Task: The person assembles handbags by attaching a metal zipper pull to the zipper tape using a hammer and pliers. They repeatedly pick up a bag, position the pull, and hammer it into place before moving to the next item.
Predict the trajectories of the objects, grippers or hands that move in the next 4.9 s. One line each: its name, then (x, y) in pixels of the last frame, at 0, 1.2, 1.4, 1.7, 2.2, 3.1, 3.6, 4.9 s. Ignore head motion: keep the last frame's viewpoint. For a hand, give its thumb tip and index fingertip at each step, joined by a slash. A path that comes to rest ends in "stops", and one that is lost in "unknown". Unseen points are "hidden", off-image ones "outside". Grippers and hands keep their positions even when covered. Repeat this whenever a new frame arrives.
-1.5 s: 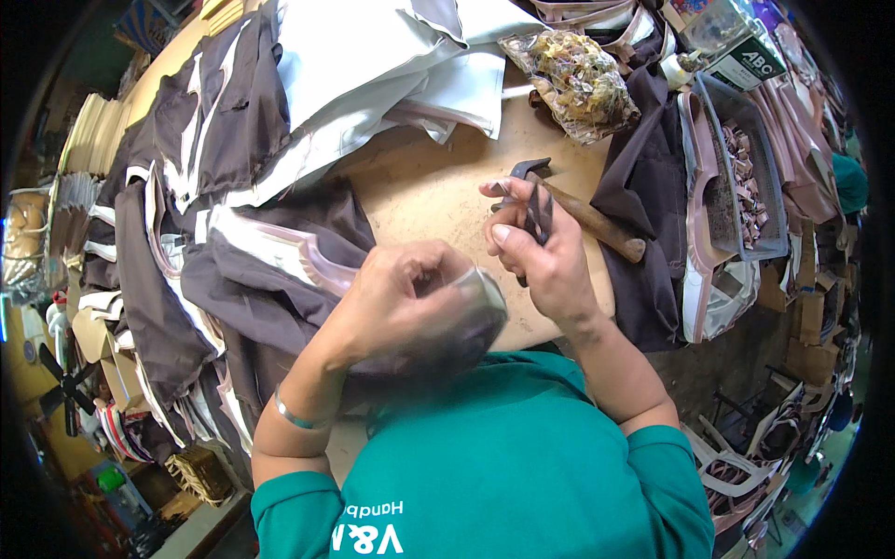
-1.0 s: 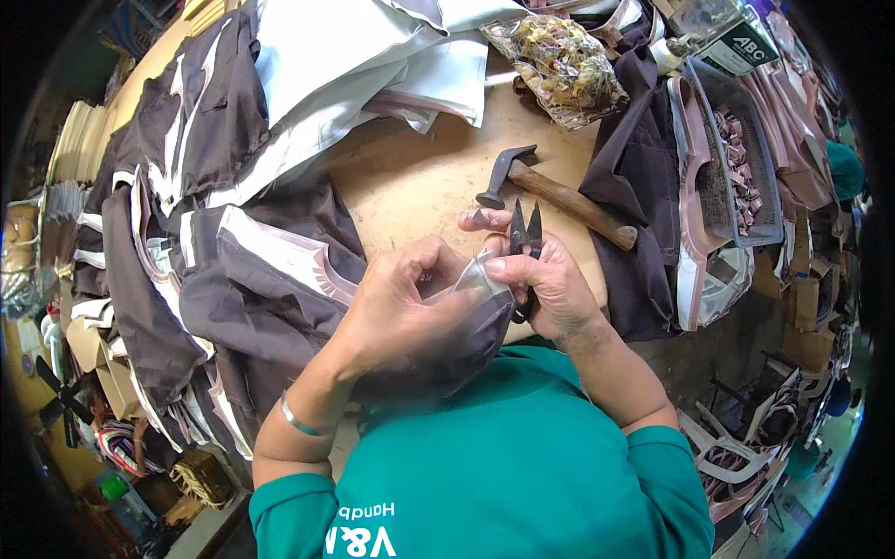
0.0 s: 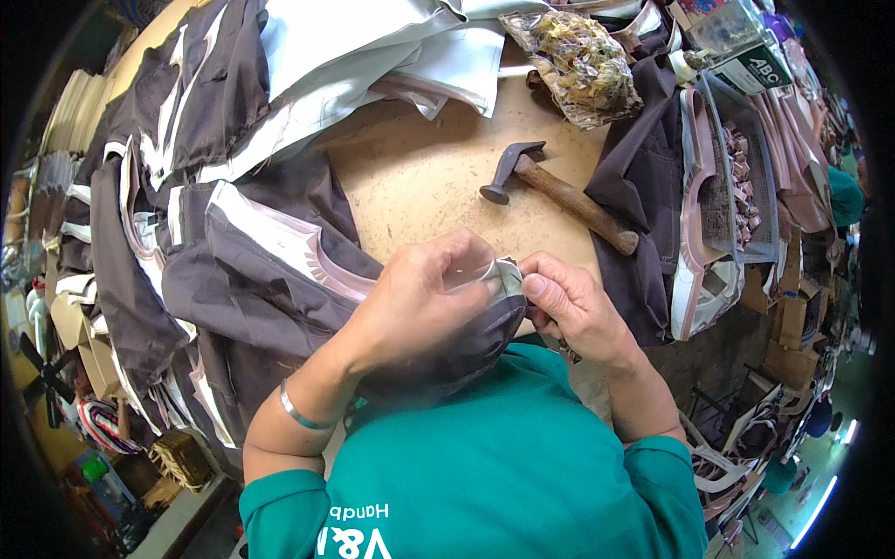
black thread snips: (554, 333) (557, 337) (557, 339) hidden hidden (564, 233) stops
left hand: (492, 288)/(491, 271) (493, 289)/(494, 283) (494, 288)/(494, 280) (496, 285)/(494, 284) (494, 291)/(489, 289) (467, 281)/(460, 255) (498, 269)/(498, 262) (477, 302)/(460, 278)
right hand: (525, 277)/(509, 290) (524, 276)/(509, 294) (524, 273)/(511, 295) (522, 276)/(516, 301) (513, 273)/(512, 295) (531, 295)/(493, 257) (526, 297)/(489, 238) (516, 298)/(474, 241)

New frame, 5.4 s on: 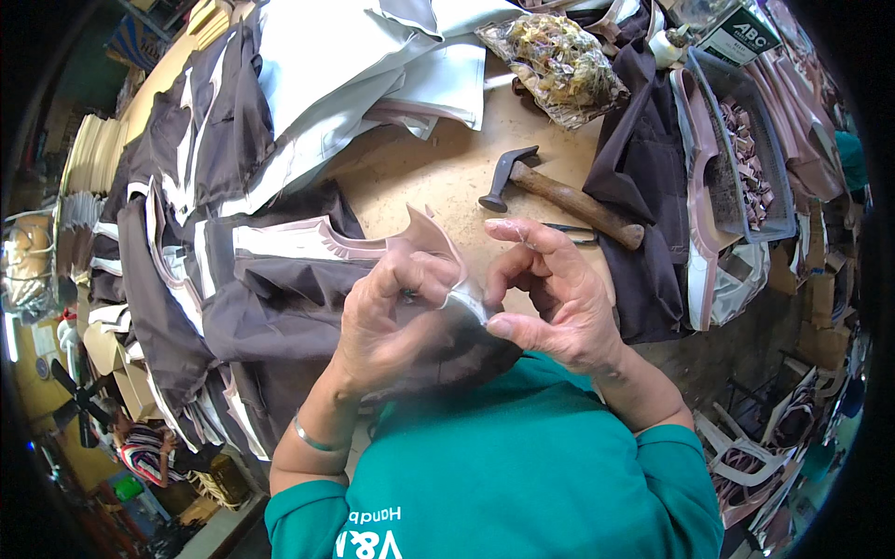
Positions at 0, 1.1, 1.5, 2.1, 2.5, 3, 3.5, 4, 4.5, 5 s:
dark bag lining with pink trim: (343, 300) (335, 301) (333, 302) (330, 308) (329, 309) (327, 306) (337, 310) (333, 310) stops
left hand: (456, 321)/(433, 298) (425, 332)/(413, 309) (419, 329)/(399, 317) (417, 324)/(415, 322) (417, 329)/(420, 324) (433, 337)/(408, 297) (460, 332)/(439, 294) (438, 328)/(408, 288) (434, 339)/(401, 290) (437, 328)/(423, 272)
right hand: (490, 336)/(487, 228) (459, 318)/(418, 262) (462, 307)/(426, 257) (480, 294)/(425, 215) (471, 299)/(427, 243) (472, 279)/(422, 229) (477, 322)/(463, 244) (469, 308)/(460, 240) (456, 311)/(428, 260) (463, 311)/(441, 262)

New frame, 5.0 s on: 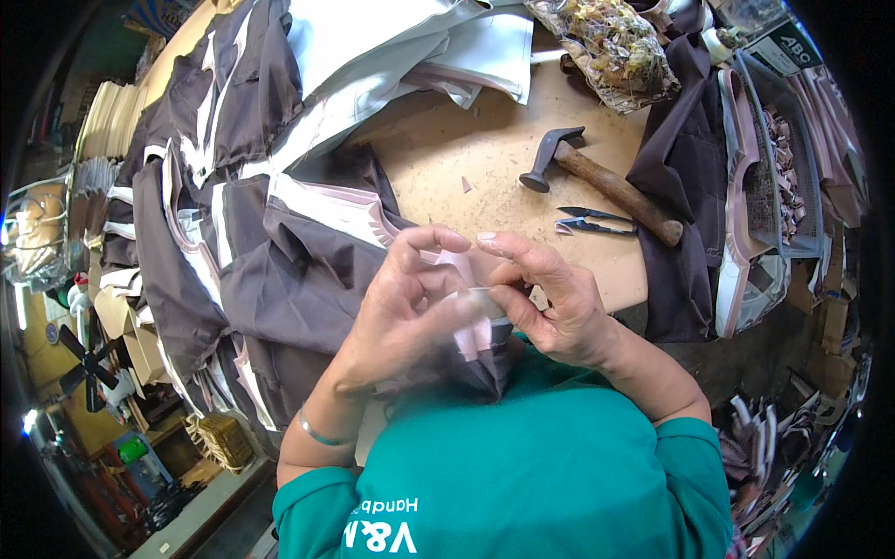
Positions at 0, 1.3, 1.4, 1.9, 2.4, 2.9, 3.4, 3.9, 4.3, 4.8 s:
left hand: (473, 311)/(461, 249) (478, 327)/(473, 299) (475, 327)/(468, 307) (468, 323)/(461, 305) (469, 321)/(465, 294) (459, 319)/(466, 313) (464, 340)/(466, 329) (464, 340)/(474, 329) (455, 345)/(480, 328) (454, 351)/(462, 338)
right hand: (500, 295)/(484, 241) (507, 310)/(489, 251) (505, 316)/(481, 259) (509, 313)/(468, 268) (516, 292)/(469, 253) (519, 304)/(478, 256) (511, 294)/(480, 266) (499, 326)/(494, 315) (494, 328)/(495, 320) (489, 330)/(494, 324)

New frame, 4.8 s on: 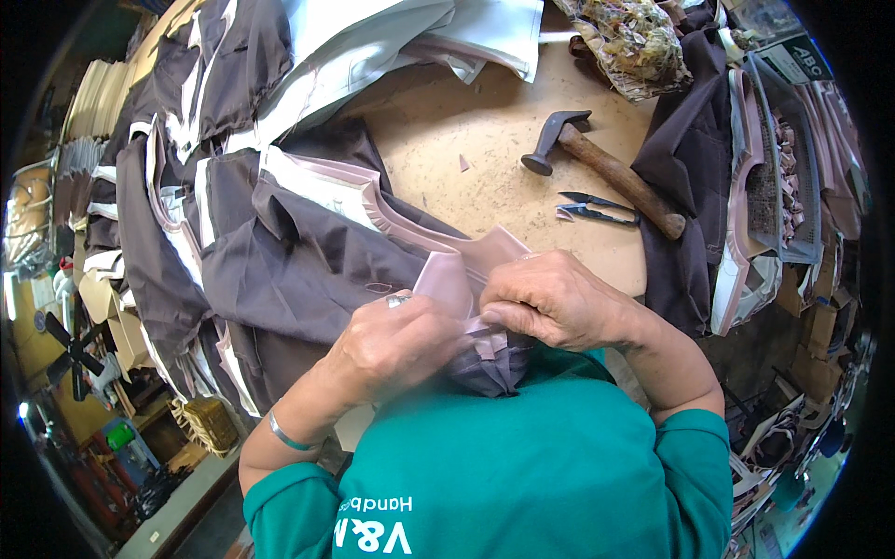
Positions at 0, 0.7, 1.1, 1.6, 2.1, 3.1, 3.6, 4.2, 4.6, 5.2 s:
dark bag lining with pink trim: (355, 274) (354, 277) (362, 264) (396, 269) stops
glue-crusted cardboard piece: (626, 39) (626, 39) (702, 163) (708, 155) (718, 150) (800, 219) (756, 105) (688, 70) (705, 67) (705, 67)
brown ceramic mug: hidden hidden (628, 114) (628, 114) (634, 125) (675, 49) (687, 74) hidden hidden hidden
stack of white bag shells: (394, 36) (394, 36) (394, 36) (394, 36) (394, 36) (394, 36) (394, 36) (394, 36) outside outside
left hand: (448, 340)/(458, 327) (474, 351)/(468, 319) (440, 307)/(432, 311) (564, 156)/(576, 125) (581, 133)/(580, 125) (654, 69)/(642, 63) (669, 102)/(662, 95) (512, 114)/(539, 55) (395, 61)/(412, 26) (378, 84)/(394, 57)
right hand: (487, 319)/(492, 312) (490, 333)/(498, 324) (597, 256)/(620, 231) (681, 159)/(742, 125) (693, 158)/(748, 122) (824, 239)/(843, 189) (758, 92)/(766, 43) (643, 21)/outside (581, 28)/(628, 2) (583, 26)/(608, 26)

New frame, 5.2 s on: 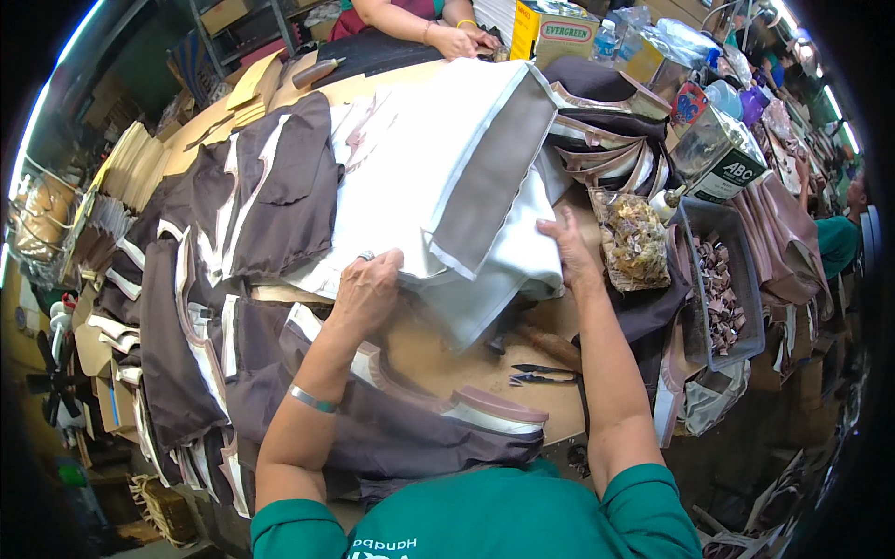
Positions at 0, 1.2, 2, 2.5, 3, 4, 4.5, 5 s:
dark bag lining with pink trim: (380, 419) (379, 426) (385, 432) (338, 434) (333, 432) (264, 479) (210, 466) (260, 391)
stack of white bag shells: (441, 196) (406, 266) stops
left hand: (382, 277)/(395, 257) (421, 426)/(422, 408) (396, 442)/(393, 437) (402, 493)/(406, 474) (404, 489)/(410, 472) (211, 514)/(198, 494) (144, 462)/(127, 444) (371, 509)/(383, 501)
right hand: (535, 224)/(560, 210) (483, 377)/(477, 352) (507, 445)/(486, 406) (447, 464)/(410, 414) (422, 473)/(396, 442) (395, 369)/(381, 336) (386, 383)/(382, 368) (364, 428)/(349, 418)

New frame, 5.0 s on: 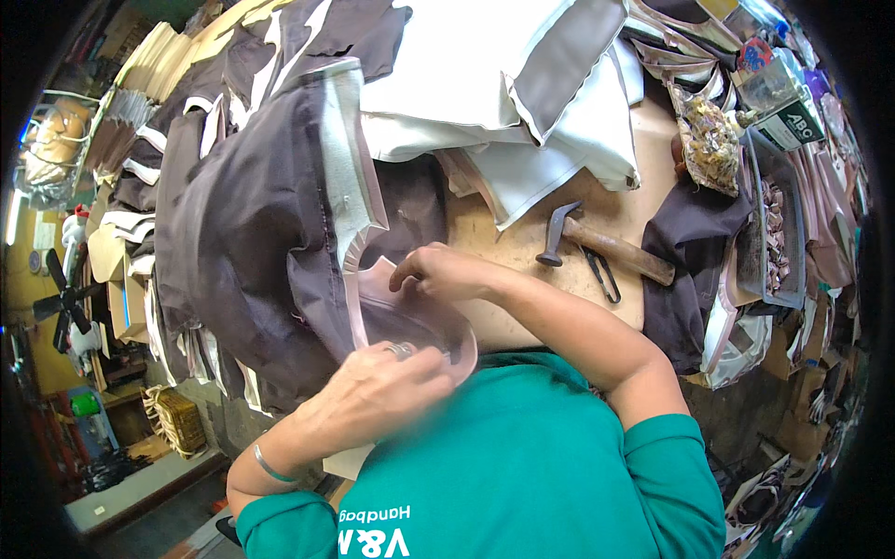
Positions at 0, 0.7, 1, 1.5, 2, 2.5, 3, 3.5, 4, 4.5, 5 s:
dark bag lining with pink trim: (294, 238) (339, 310) (338, 295) (344, 302) (347, 299) (345, 301) (348, 300) (358, 291) (372, 312) (358, 305) (387, 275)
wooden-handled hammer: (606, 246) (606, 246) (606, 246) (583, 249) (562, 269) (567, 294) (545, 281) (592, 254) (595, 287) (595, 287) hidden
left hand: (416, 387)/(434, 375) (448, 317)/(449, 295) (456, 304)/(461, 274) (472, 296)/(460, 270) (471, 290)/(459, 278) (473, 282)/(458, 273) (448, 271)/(462, 243) (365, 330)/(368, 315) (317, 274)/(333, 258) (281, 309)/(298, 281) (320, 372)/(312, 297)
right hand: (412, 291)/(393, 280) (477, 244)/(457, 221) (527, 292)/(506, 262) (579, 262)/(585, 236) (541, 271)/(529, 255) (545, 303)/(519, 278) (524, 288)/(495, 261) (588, 270)/(591, 242) (482, 316)/(455, 265) (409, 297)/(324, 232) (487, 237)/(408, 179)

